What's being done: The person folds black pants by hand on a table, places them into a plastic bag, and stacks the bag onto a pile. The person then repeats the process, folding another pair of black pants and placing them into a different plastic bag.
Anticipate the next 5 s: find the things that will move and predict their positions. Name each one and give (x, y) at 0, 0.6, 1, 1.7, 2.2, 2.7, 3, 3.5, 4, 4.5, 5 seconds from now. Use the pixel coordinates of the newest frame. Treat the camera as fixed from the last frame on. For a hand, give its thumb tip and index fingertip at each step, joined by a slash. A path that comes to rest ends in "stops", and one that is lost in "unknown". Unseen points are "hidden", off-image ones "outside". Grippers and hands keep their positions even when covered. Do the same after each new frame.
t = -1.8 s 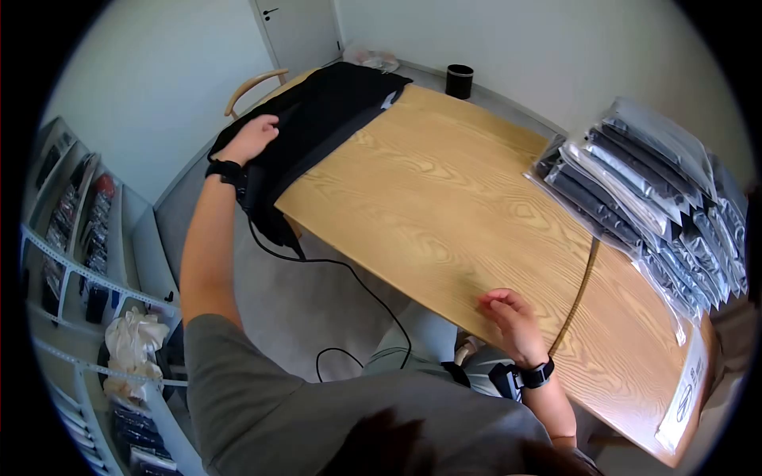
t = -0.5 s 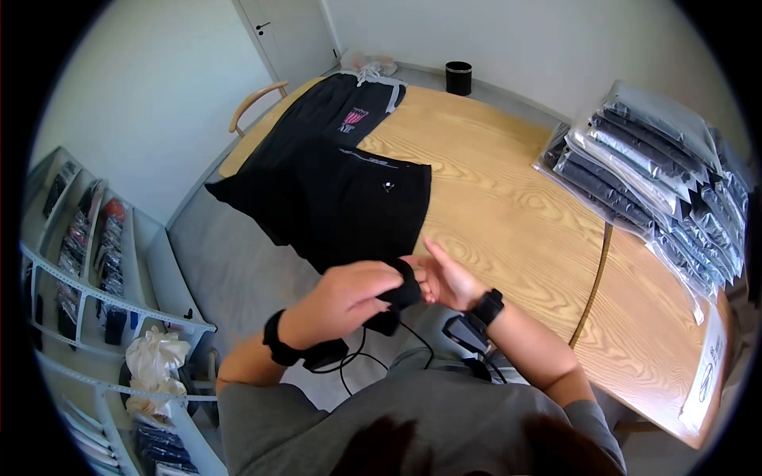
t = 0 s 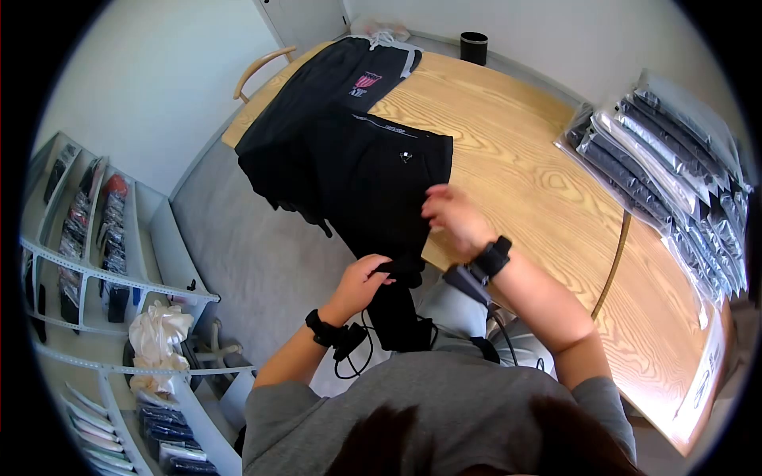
black pants: (363, 190) (365, 185) (374, 191) (300, 247) (331, 276) (326, 259) (326, 267) (332, 326) (321, 307) (259, 289) (210, 264)
left hand: (385, 271)/(394, 266) (319, 123)/(305, 105) (333, 118)/(320, 107) (185, 235)/(187, 217) (288, 257)/(285, 241) (342, 279)/(300, 243) (356, 314)/(320, 254) (308, 328)/(271, 295) (301, 279)/(259, 238) (135, 267)/(92, 231) unknown
right hand: (423, 204)/(425, 192) (428, 164)/(459, 142) (430, 163)/(453, 150) (395, 154)/(388, 152) (353, 243)/(342, 238) (344, 270)/(326, 265) (343, 288)/(334, 271) (343, 289)/(334, 277) (368, 296)/(386, 277) (376, 339)/(377, 297) (369, 286)/(379, 285)

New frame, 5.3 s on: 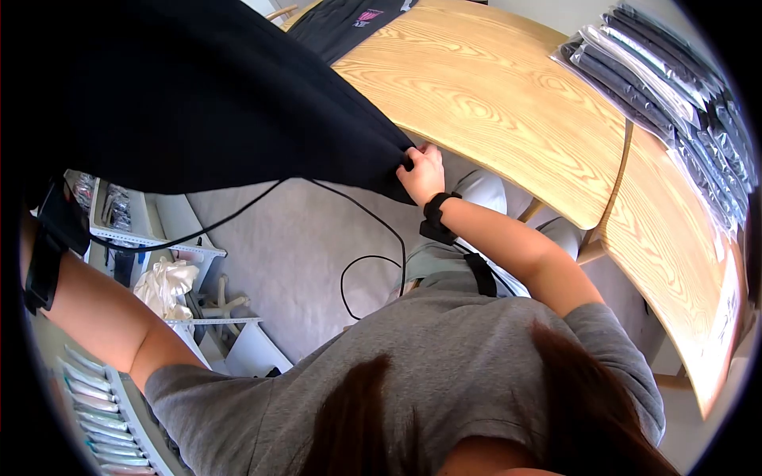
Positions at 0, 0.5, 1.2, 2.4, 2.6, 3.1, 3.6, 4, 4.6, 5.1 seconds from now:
black pants: (202, 107) (215, 129) (626, 158) (604, 178) (600, 192) (624, 212) (619, 213) (622, 204) (622, 209) (591, 175)
right hand: (400, 165)/(406, 154) (395, 194)/(397, 182) (727, 289)/(735, 275) (720, 273)/(720, 279) (706, 306)/(708, 309) (711, 306)/(710, 304) (709, 303)/(703, 301) (711, 300)/(705, 299) (702, 301)/(701, 313) (706, 301)/(704, 309)

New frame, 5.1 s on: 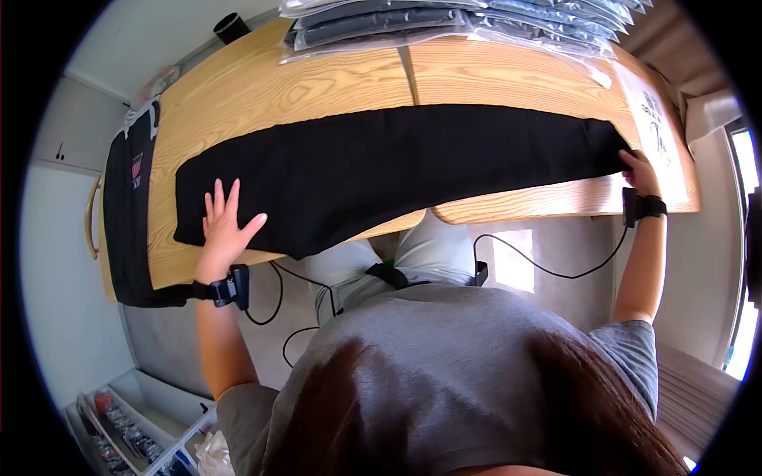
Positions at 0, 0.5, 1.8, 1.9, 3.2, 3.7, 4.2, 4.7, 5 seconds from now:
black pants: (387, 164) (381, 159) (357, 163) (358, 160) (335, 152) (324, 169) (315, 166) stops
left hand: (263, 215)/(236, 177) (309, 209)/(288, 173) (311, 235)/(312, 204) (285, 231)/(290, 208) (261, 194)/(248, 209) (259, 208)/(245, 215) (203, 240)/(198, 226) (210, 221)/(211, 224) (198, 231)/(202, 223)
right hand: (620, 147)/(623, 154) (610, 148)/(616, 137) (389, 205)/(377, 192) (392, 206)/(379, 192) (365, 183)/(343, 159) (343, 177)/(360, 174) (350, 167)/(367, 167) (354, 167)/(372, 168) (357, 164)/(373, 163)

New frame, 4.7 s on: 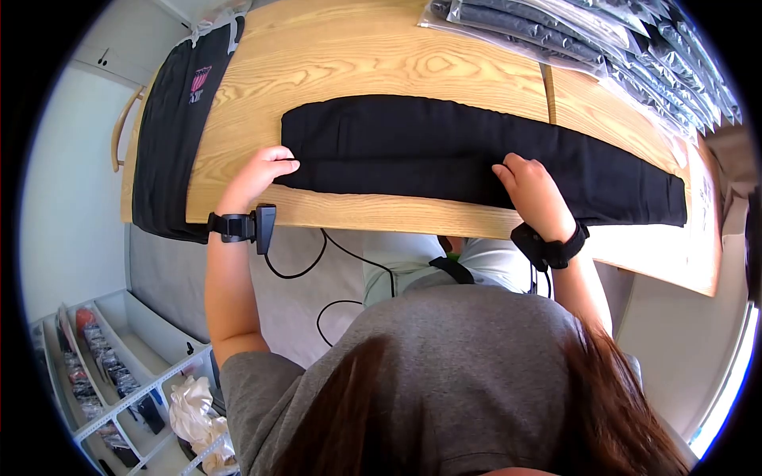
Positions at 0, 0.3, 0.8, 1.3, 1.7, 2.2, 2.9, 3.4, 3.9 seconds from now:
black pants: (458, 152) (462, 150) (461, 150) (478, 157) (471, 154) (502, 161) (485, 165) (478, 149) (575, 159)
left hand: (295, 163)/(293, 167) (282, 170)/(287, 162) (298, 148)/(290, 156) (298, 147)/(288, 157) (294, 147)/(286, 156) (291, 149)/(284, 155) (293, 148)/(285, 155) (292, 148)/(284, 144) (493, 221)/(509, 178)
right hand: (494, 165)/(508, 172) (499, 164)/(512, 169) (499, 168)/(513, 171) (503, 167)/(504, 165) (479, 206)/(469, 167) (524, 200)/(532, 172) (510, 179)/(496, 147) (486, 189)/(479, 156) (557, 194)/(560, 162)

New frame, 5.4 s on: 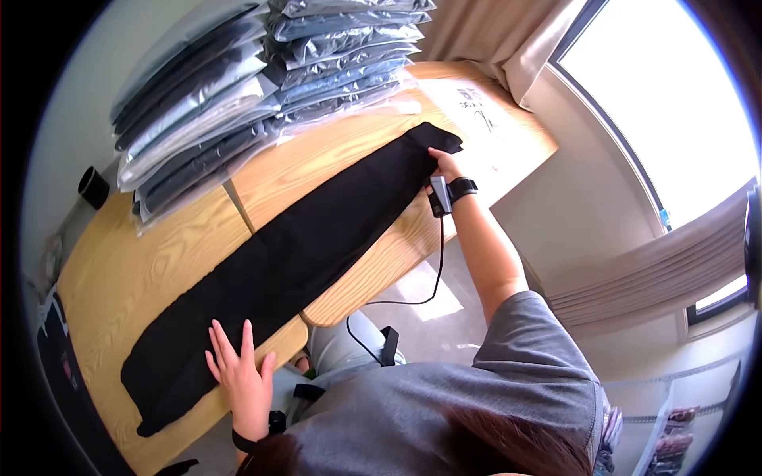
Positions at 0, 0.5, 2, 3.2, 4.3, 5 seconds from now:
black pants: (292, 256) (269, 277) (263, 283) (200, 332) (197, 329) (196, 337)
left hand: (265, 355)/(244, 320) (263, 353)/(243, 320) (264, 352)/(243, 321) (266, 355)/(248, 342) (217, 373)/(202, 347) (145, 415)/(141, 411)
right hand: (427, 145)/(420, 149) (380, 162)/(371, 146) (395, 178)/(395, 176) (269, 312)/(242, 296) (234, 354)/(205, 333) unknown

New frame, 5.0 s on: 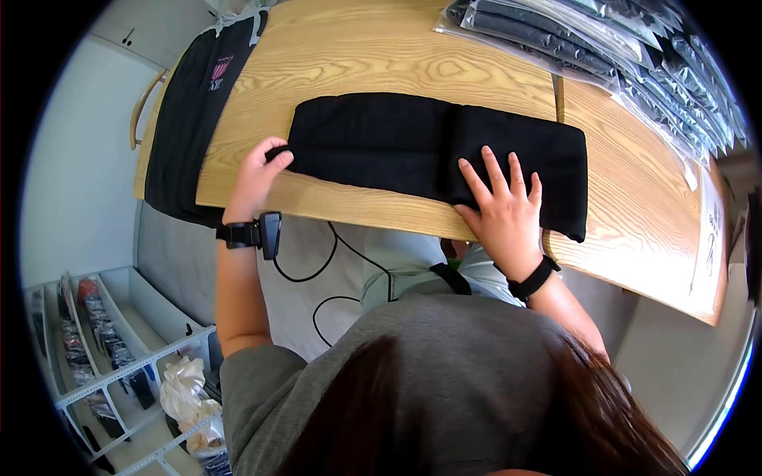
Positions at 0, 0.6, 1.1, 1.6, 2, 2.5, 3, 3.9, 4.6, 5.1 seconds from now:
black pants: (435, 149) (435, 151) (452, 143) (505, 180) (546, 203) (522, 175) (540, 164) stops
left hand: (292, 156)/(288, 150) (311, 143)/(287, 154) (321, 73)/(305, 74) (469, 80)/(451, 79) (542, 141)/(542, 127) (481, 226)/(488, 185) (476, 218)/(482, 184) (475, 184)/(519, 145) (478, 167)/(513, 136) (491, 180)/(532, 157)

